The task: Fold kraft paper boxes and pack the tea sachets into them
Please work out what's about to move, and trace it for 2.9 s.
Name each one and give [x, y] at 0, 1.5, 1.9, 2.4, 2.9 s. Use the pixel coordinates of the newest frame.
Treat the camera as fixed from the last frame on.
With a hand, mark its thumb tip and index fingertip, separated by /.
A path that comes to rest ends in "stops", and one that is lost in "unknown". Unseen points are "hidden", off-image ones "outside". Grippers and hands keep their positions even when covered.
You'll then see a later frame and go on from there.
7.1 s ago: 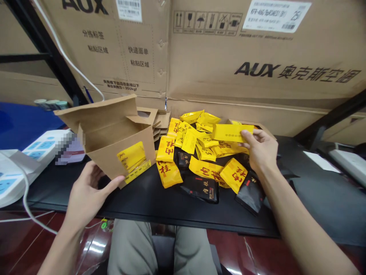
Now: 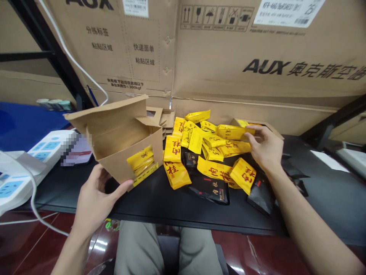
yellow tea sachet: [234, 133] [197, 113] [128, 125] [119, 141] [112, 154]
right hand: [245, 133]/[245, 127] [215, 110]/[218, 99] [149, 110]/[137, 102] unknown

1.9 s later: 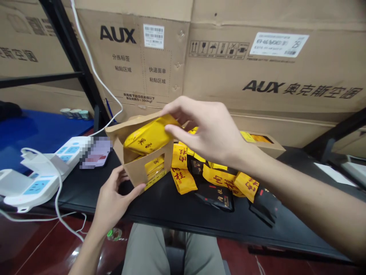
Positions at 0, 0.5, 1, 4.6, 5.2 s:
kraft window box with yellow sachets: [144, 157] [139, 158] [139, 158] [137, 152] [138, 153]
yellow tea sachet: [151, 135] [141, 148] [133, 158] hidden hidden

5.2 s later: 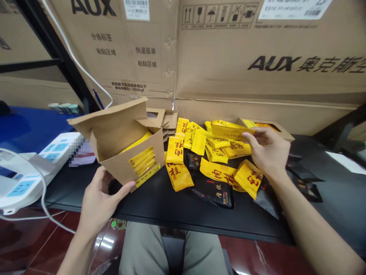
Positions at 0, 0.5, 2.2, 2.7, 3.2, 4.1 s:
kraft window box with yellow sachets: [127, 148] [126, 147] [130, 166] [137, 165] [133, 157] [135, 150]
yellow tea sachet: [232, 131] [231, 131] hidden hidden [108, 156] [134, 144]

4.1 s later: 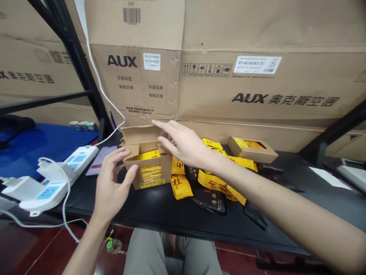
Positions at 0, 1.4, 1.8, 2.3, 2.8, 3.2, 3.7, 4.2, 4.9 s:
kraft window box with yellow sachets: [148, 160] [150, 163] [195, 125] [233, 134] [260, 140] stops
empty kraft window box with yellow label: [146, 134] [146, 134] [146, 134] [146, 134] [146, 134] [146, 134] [149, 135] [191, 142] [197, 146]
right hand: [162, 137]/[153, 122] [162, 166]/[161, 156] [215, 122]/[222, 119] unknown

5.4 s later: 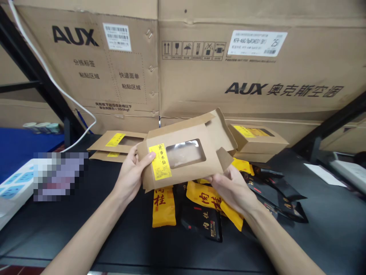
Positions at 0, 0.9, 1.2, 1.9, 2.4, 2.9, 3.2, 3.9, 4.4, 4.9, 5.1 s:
empty kraft window box with yellow label: [184, 153] [187, 161] [185, 159] [190, 152] [186, 149] stops
left hand: [156, 151]/[149, 143] [160, 157]/[159, 150] [163, 158]/[165, 152] [165, 170]/[168, 146] [160, 169]/[168, 149] [165, 169]/[168, 151] [161, 171]/[166, 150] [161, 168]/[168, 149] [168, 175]/[170, 151] [167, 173]/[166, 157] [169, 174]/[167, 158]
right hand: [211, 172]/[204, 157] [222, 155]/[217, 159] [221, 154]/[223, 147] [207, 168]/[211, 149] [209, 171]/[202, 159] [210, 171]/[207, 161] [209, 174]/[206, 182] [200, 179]/[200, 178] [203, 175]/[201, 172] [201, 176]/[198, 173] [202, 174]/[205, 158]

